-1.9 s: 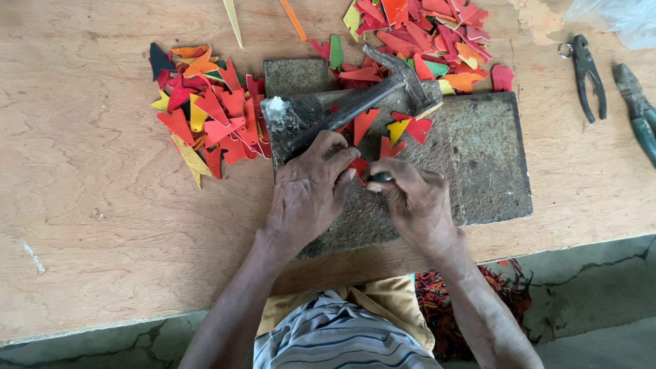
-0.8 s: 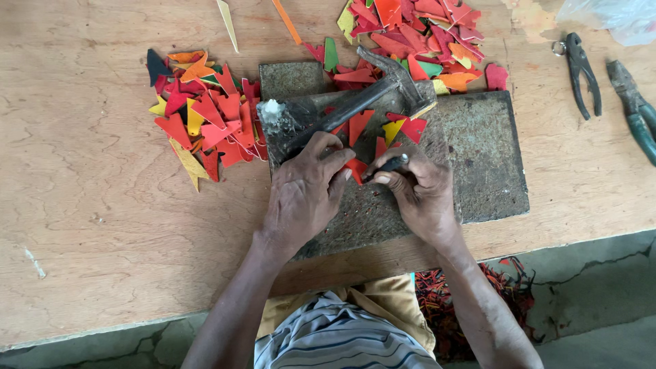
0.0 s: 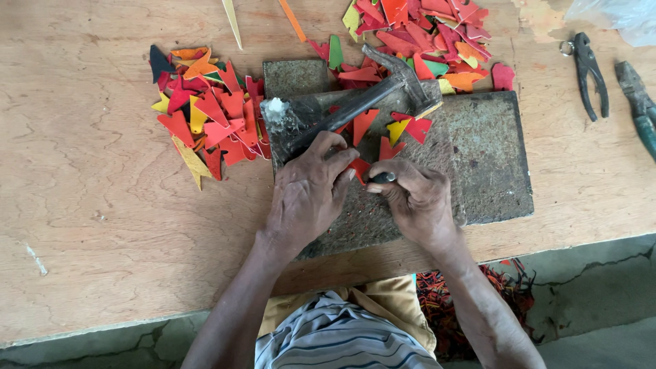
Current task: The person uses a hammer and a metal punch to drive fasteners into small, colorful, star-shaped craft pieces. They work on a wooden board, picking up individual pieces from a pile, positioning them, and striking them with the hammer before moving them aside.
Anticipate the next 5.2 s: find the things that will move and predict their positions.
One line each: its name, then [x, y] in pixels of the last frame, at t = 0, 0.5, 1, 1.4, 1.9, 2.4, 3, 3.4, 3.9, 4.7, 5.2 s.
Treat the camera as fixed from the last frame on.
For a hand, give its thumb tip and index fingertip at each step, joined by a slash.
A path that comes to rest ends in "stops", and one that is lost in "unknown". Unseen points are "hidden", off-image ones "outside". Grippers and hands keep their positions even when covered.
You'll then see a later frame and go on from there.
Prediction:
claw hammer with dark handle: [364, 100] [368, 101] [367, 96] [354, 115] [332, 106] [339, 161] [351, 97] [343, 100] stops
dark metal punch: [381, 178] [383, 181] [381, 179] [384, 175] [383, 177] [374, 178] [404, 161] [405, 158] [412, 155] [417, 160] [418, 160]
wide orange-red notched piece: [360, 168] [358, 170] [358, 170] [358, 170] [358, 170] [358, 170] [358, 170] [358, 174] [328, 131] [242, 102] [242, 102]
orange-red pointed piece: hidden hidden [358, 139] [358, 139] [358, 139] [358, 139] [358, 139] [358, 139] [358, 139] [364, 131] [377, 130]
left hand: [352, 172]/[353, 152] [356, 141]/[339, 114] [358, 114]/[347, 91] [320, 138]/[329, 100] [253, 165]/[288, 116] [276, 178]/[313, 143] [348, 116]/[339, 95] [353, 185]/[354, 163] [318, 133]/[324, 128] [362, 145]/[349, 141] [364, 140]/[357, 135]
right hand: [377, 179]/[375, 172] [372, 186]/[372, 176] [376, 185]/[375, 173] [378, 184]/[374, 173] [378, 183]/[374, 176] [369, 185]/[369, 176] [396, 170]/[394, 159] [397, 165]/[395, 154] [404, 163]/[403, 152] [409, 164]/[410, 158] [409, 165]/[410, 161]

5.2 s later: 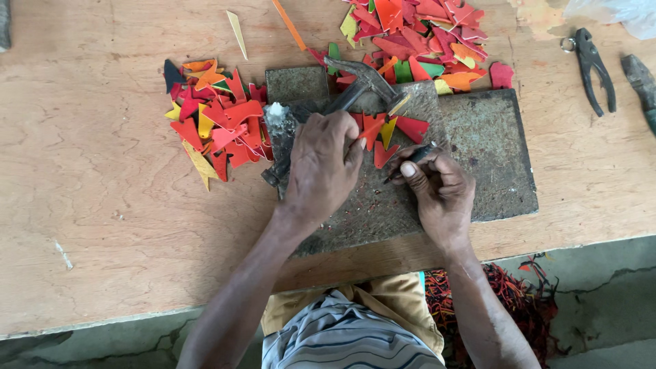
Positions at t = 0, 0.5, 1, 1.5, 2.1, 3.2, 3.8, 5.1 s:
claw hammer with dark handle: [341, 104] [341, 104] [341, 104] [341, 104] [341, 104] [319, 149] [334, 166] [336, 107]
dark metal punch: [412, 161] [397, 168] [387, 166] [381, 172] [380, 180] [376, 181] [376, 180] [404, 156]
orange-red pointed piece: [370, 133] [359, 171] [360, 169] [360, 170] [360, 169] [358, 174] [358, 174] [356, 159]
left hand: [358, 144]/[351, 138] [360, 158]/[366, 147] [351, 160]/[365, 140] [348, 165]/[364, 144] [341, 170]/[351, 154] [262, 167]/[308, 129] [299, 182]/[330, 156] [373, 161]/[368, 116]
right hand: [403, 166]/[405, 163] [387, 177]/[387, 166] [374, 177]/[377, 168] [373, 176]/[370, 172] [368, 185]/[371, 173] [371, 185]/[367, 174] [374, 181]/[371, 180] [401, 162]/[396, 152]

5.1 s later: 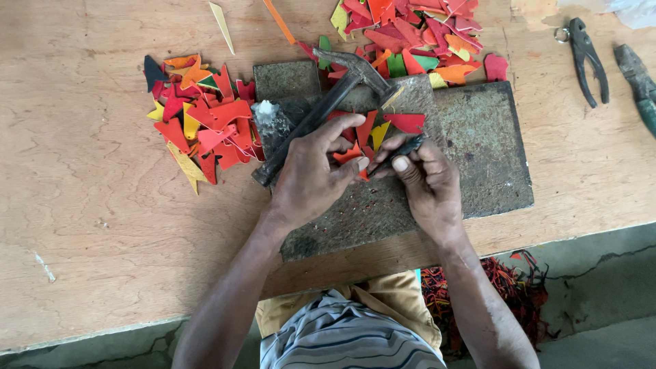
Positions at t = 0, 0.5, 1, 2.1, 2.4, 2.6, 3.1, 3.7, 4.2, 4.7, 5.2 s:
claw hammer with dark handle: [328, 103] [328, 103] [328, 103] [328, 103] [331, 99] [325, 104] [311, 158] [310, 101] [328, 102] stops
dark metal punch: [400, 153] [420, 146] [386, 162] [359, 186] [362, 181] [364, 174] [372, 168] [382, 161] [405, 149] stops
orange-red pointed piece: [351, 157] [368, 161] [355, 167] [351, 163] [345, 160] [345, 160] [345, 160] [345, 160] [349, 161] [215, 108] [206, 111]
dark red notched piece: [341, 119] [341, 119] [341, 119] [341, 119] [341, 119] [341, 119] [341, 119] [341, 119] [341, 119] [341, 119] [352, 131]
left hand: [368, 158]/[363, 111] [370, 164]/[369, 130] [349, 165]/[366, 142] [344, 164]/[362, 133] [322, 131]/[308, 111] [306, 124]/[302, 113] [245, 180]/[299, 141] [291, 133]/[291, 104] [353, 180]/[345, 152] [220, 110]/[213, 84] [351, 139]/[362, 124]
right hand: [397, 159]/[391, 148] [425, 146]/[416, 140] [376, 171]/[377, 161] [375, 184]/[354, 174] [370, 182]/[352, 170] [364, 179]/[356, 170] [365, 174]/[359, 171] [382, 170]/[371, 163] [398, 155]/[394, 146] [401, 157]/[397, 150] [400, 157]/[398, 152]

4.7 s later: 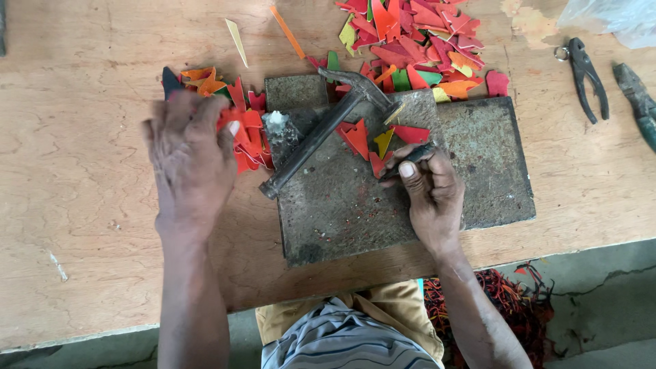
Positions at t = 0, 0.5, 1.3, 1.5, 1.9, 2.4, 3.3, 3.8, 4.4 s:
dark metal punch: [410, 160] [410, 160] [397, 165] [404, 162] [411, 157] [411, 155] [399, 163] [385, 173] [378, 179]
dark red notched piece: [346, 132] [357, 142] [372, 157] [371, 159] [374, 153] [375, 157] [356, 176] stops
left hand: [234, 121]/[229, 96] [356, 150]/[367, 135] [345, 168]/[367, 136] [354, 167]/[371, 144] [349, 164]/[368, 133] [355, 159]/[380, 115] [359, 170]/[360, 150] [355, 165]/[358, 145] [355, 166]/[357, 148]
right hand: [404, 166]/[400, 159] [403, 167]/[400, 161] [387, 174]/[381, 171] [393, 168]/[388, 166] [405, 160]/[398, 156] [406, 157]/[400, 154] [388, 171]/[386, 162] [371, 185]/[374, 175] [367, 185]/[369, 179]

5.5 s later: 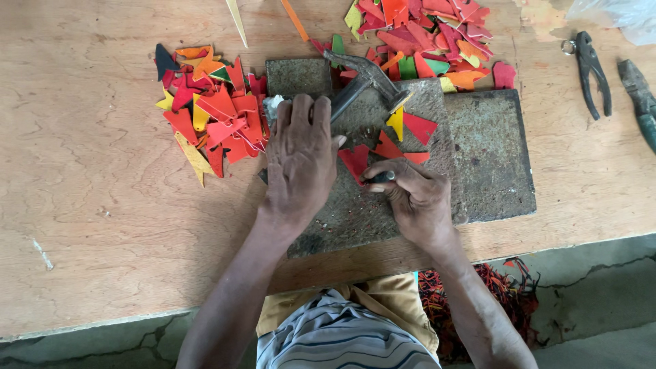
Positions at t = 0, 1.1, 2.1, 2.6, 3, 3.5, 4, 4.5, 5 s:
claw hammer with dark handle: [341, 101] [342, 101] [322, 108] [319, 147] [312, 151] [317, 86] [358, 87] [340, 85] [340, 85]
dark metal punch: [380, 178] [377, 183] [381, 177] [378, 176] [378, 179] [381, 176] [403, 170] [407, 168] [433, 154]
dark red notched piece: [355, 161] [354, 161] [357, 167] [357, 167] [357, 167] [357, 167] [357, 167] [367, 149] [364, 153]
left hand: [346, 141]/[327, 105] [359, 171]/[333, 95] [290, 133]/[314, 91] [296, 162]/[327, 126] [289, 182]/[312, 158] [297, 125]/[305, 77] [366, 94]/[369, 73] [369, 158]/[367, 137] [367, 162]/[366, 147]
right hand: [379, 180]/[372, 175] [388, 187]/[372, 179] [382, 185]/[371, 176] [375, 182]/[370, 176] [371, 185]/[369, 175] [378, 183]/[372, 177] [391, 177]/[387, 168] [395, 172]/[395, 164] [431, 155]/[425, 151]

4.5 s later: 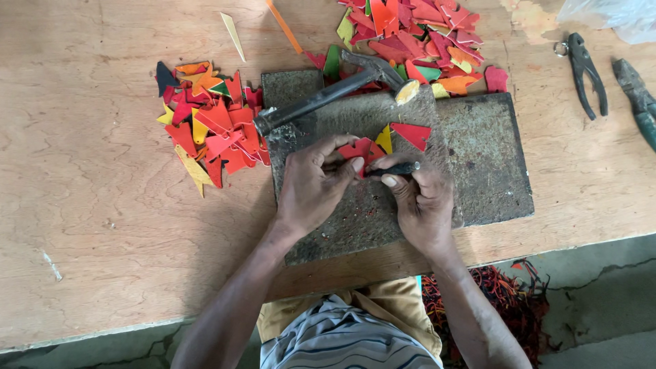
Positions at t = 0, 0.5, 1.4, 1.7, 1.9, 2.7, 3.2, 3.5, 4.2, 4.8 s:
dark metal punch: [395, 170] [420, 157] [428, 163] [434, 155] [427, 153] [403, 163] [386, 167] [385, 168] [387, 166] [391, 170]
dark red notched piece: [357, 154] [354, 158] [219, 126] [215, 119] stops
orange-red pointed piece: [375, 154] [375, 154] [375, 154] [375, 154] [375, 151] [358, 162] [356, 161] [353, 168] [358, 161] [358, 160]
left hand: [359, 162]/[357, 143] [357, 166]/[356, 152] [223, 125]/[222, 107] [361, 149]/[353, 138] [383, 163]/[365, 145] [348, 163]/[354, 140] [346, 154]/[346, 150] [354, 153]/[343, 154] [347, 158]/[345, 152] [348, 167]/[346, 154]
right hand: [384, 175]/[383, 167] [419, 158]/[413, 154] [427, 164]/[420, 157] [436, 158]/[430, 150] [426, 156]/[421, 148] [396, 170]/[394, 158] [376, 176]/[375, 167] [376, 176]/[375, 167] [376, 174]/[376, 165] [381, 180]/[383, 168]

